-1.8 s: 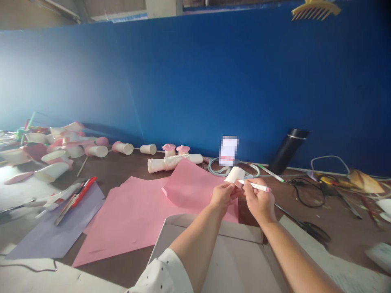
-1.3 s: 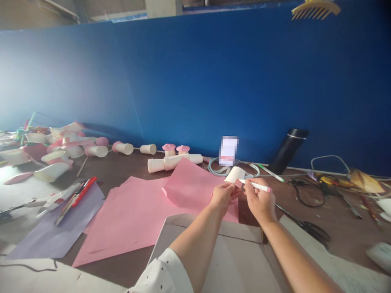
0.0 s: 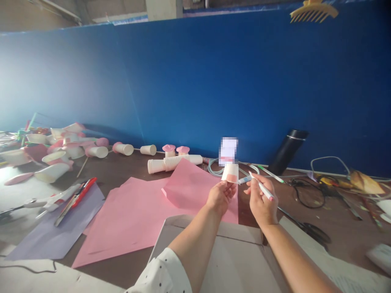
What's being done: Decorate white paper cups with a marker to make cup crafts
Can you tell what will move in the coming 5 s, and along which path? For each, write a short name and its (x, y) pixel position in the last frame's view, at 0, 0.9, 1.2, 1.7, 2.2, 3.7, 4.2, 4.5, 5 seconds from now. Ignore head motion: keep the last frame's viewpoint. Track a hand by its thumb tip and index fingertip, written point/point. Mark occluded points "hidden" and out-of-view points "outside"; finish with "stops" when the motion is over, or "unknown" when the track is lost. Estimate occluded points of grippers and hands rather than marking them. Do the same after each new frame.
white marker with pink end: (261, 186) (258, 188) (260, 188) (260, 189) (262, 185) (251, 186) stops
right hand: (253, 181)/(253, 175) (246, 181)/(247, 180) (245, 183)/(247, 181) (245, 184)/(247, 180) (252, 180)/(251, 175) (241, 184)/(240, 180) stops

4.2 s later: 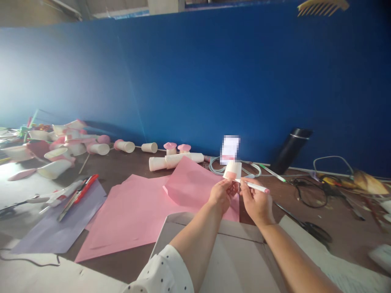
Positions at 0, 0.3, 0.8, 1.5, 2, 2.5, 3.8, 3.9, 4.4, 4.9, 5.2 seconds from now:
white paper cup with pink marking: (233, 172) (233, 172) (234, 172) (234, 173) (235, 174) (234, 174) (233, 173) (233, 173) (233, 171) (224, 168) (226, 167)
left hand: (232, 179)/(233, 180) (231, 179)/(232, 181) (231, 180)/(233, 181) (233, 180)/(234, 181) (233, 181)/(234, 181) (232, 180)/(234, 181) (230, 179)/(232, 180) (229, 179)/(232, 180) (228, 177)/(231, 178) (225, 175)/(227, 175) (227, 175)/(228, 176)
right hand: (242, 183)/(241, 180) (242, 183)/(240, 180) (242, 182)/(241, 179) (244, 181)/(243, 177) (245, 180)/(244, 177) (244, 181)/(243, 180) (247, 182)/(246, 177) (248, 182)/(248, 176) (248, 182)/(248, 175) (245, 183)/(245, 176) (245, 183)/(245, 176)

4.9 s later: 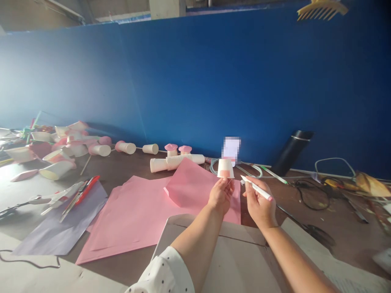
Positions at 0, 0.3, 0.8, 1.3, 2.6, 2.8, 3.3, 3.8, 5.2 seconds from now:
white paper cup with pink marking: (225, 169) (227, 169) (232, 172) stops
left hand: (227, 177)/(228, 177) (228, 177)/(229, 178) (231, 178)/(233, 180) stops

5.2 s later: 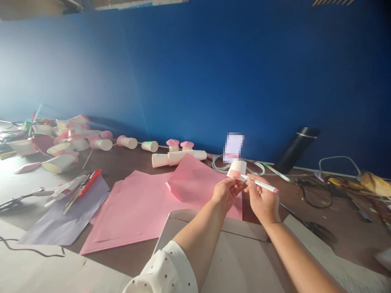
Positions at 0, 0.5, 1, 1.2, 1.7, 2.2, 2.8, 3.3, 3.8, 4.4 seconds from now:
white marker with pink end: (260, 183) (263, 183) (262, 183) (263, 183) (261, 185) (257, 185) (253, 186) stops

